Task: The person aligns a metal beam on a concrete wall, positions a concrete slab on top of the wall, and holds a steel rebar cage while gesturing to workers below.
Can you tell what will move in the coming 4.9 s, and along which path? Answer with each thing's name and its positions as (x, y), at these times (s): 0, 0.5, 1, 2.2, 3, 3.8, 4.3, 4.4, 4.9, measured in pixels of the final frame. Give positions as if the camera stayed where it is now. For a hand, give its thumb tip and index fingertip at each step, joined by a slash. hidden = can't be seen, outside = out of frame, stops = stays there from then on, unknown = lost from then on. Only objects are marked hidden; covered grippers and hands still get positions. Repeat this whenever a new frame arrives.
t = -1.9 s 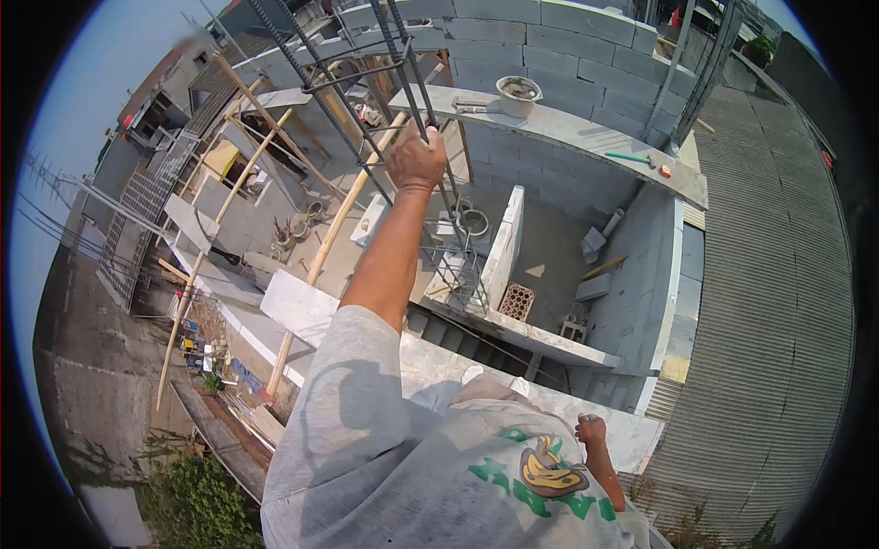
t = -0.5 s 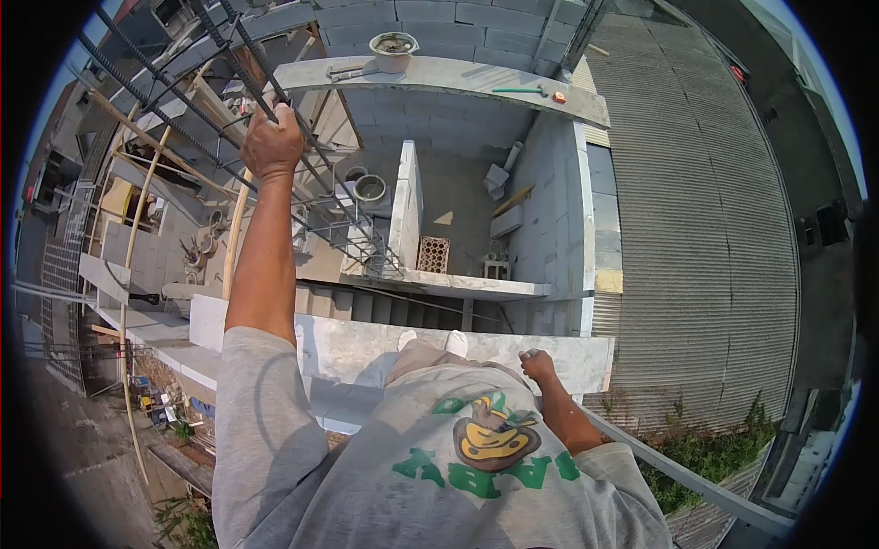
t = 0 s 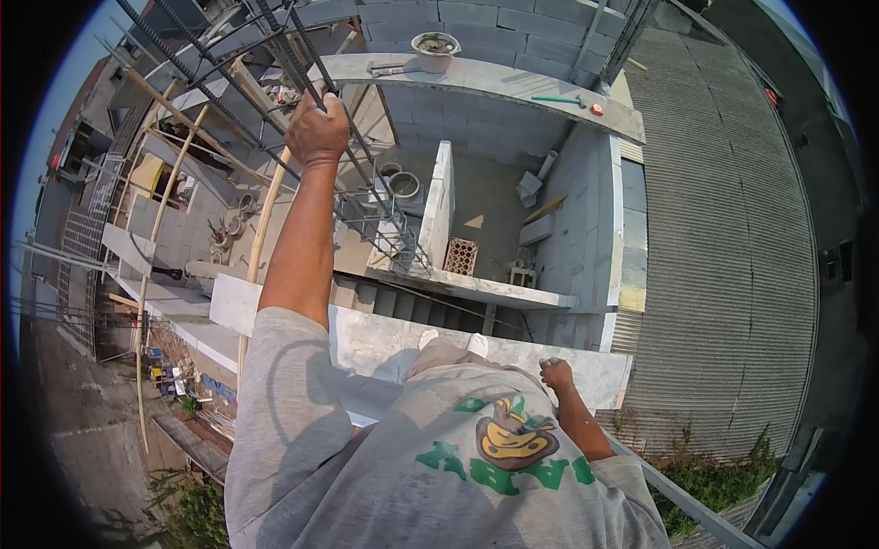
left hand: (331, 93)/(322, 86) (335, 96)/(327, 86) (334, 102)/(322, 97) (336, 100)/(318, 88) (340, 103)/(328, 86) stops
right hand: (540, 363)/(543, 368) (544, 356)/(545, 362) (525, 338)/(527, 347) outside (527, 364)/(528, 376) (517, 359)/(521, 368) stops

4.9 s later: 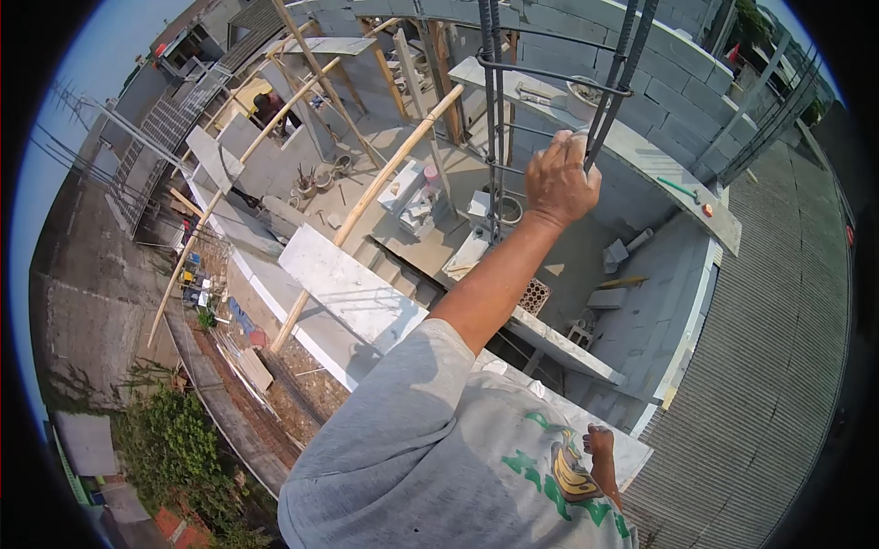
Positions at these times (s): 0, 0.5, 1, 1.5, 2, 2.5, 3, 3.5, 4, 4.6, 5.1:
right hand: (590, 425)/(586, 431) (602, 405)/(600, 411) stops

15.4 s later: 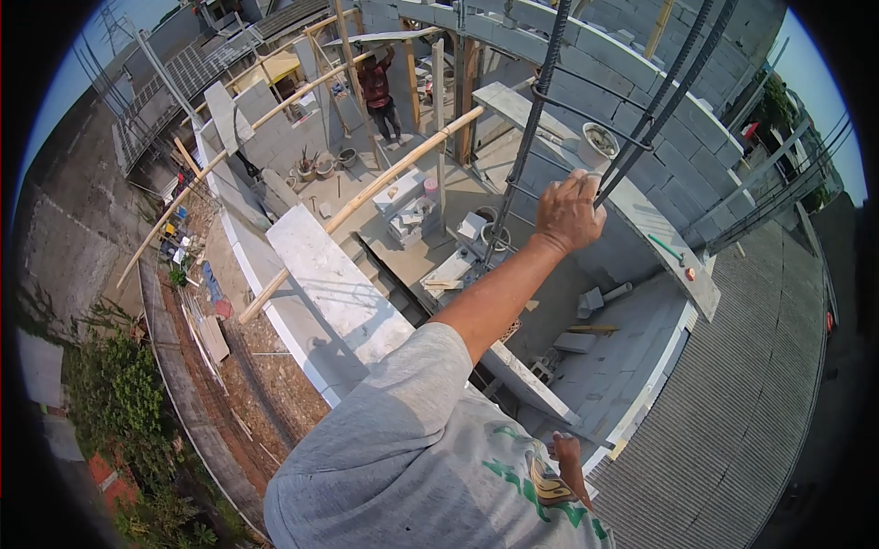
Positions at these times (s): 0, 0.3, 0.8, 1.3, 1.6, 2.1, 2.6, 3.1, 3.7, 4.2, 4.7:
right hand: (555, 433)/(552, 438) (555, 434)/(553, 440) (551, 437)/(548, 443) (552, 438)/(551, 443) (553, 439)/(550, 443) (541, 427)/(539, 432) stops

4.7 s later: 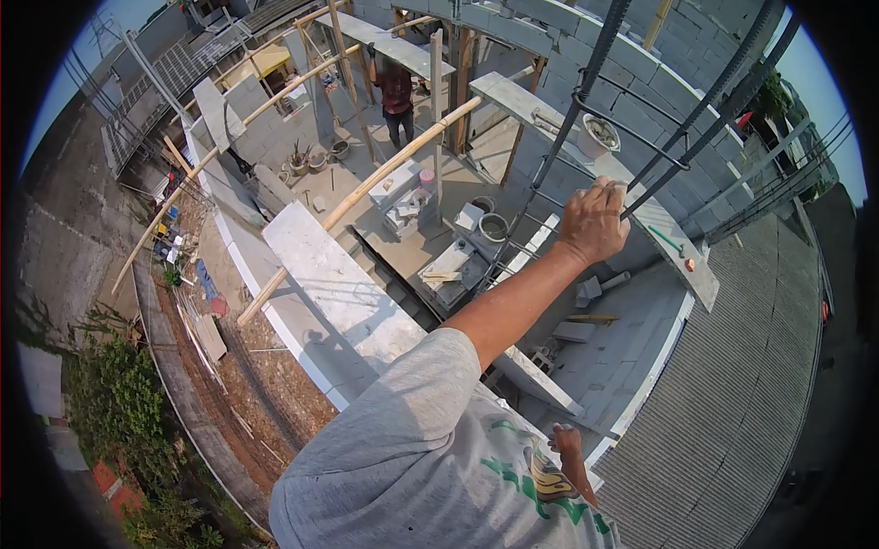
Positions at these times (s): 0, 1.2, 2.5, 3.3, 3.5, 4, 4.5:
left hand: (621, 219)/(621, 187) (534, 275)/(511, 242) (330, 270)/(326, 277) (339, 246)/(335, 256) (342, 245)/(340, 253) (341, 260)/(335, 265) (358, 259)/(354, 266)
right hand: (555, 425)/(553, 431) (557, 411)/(554, 421) (561, 156)/(561, 159) (568, 169)/(570, 173) (564, 163)/(566, 170) (559, 159)/(562, 165) (553, 159)/(559, 164)

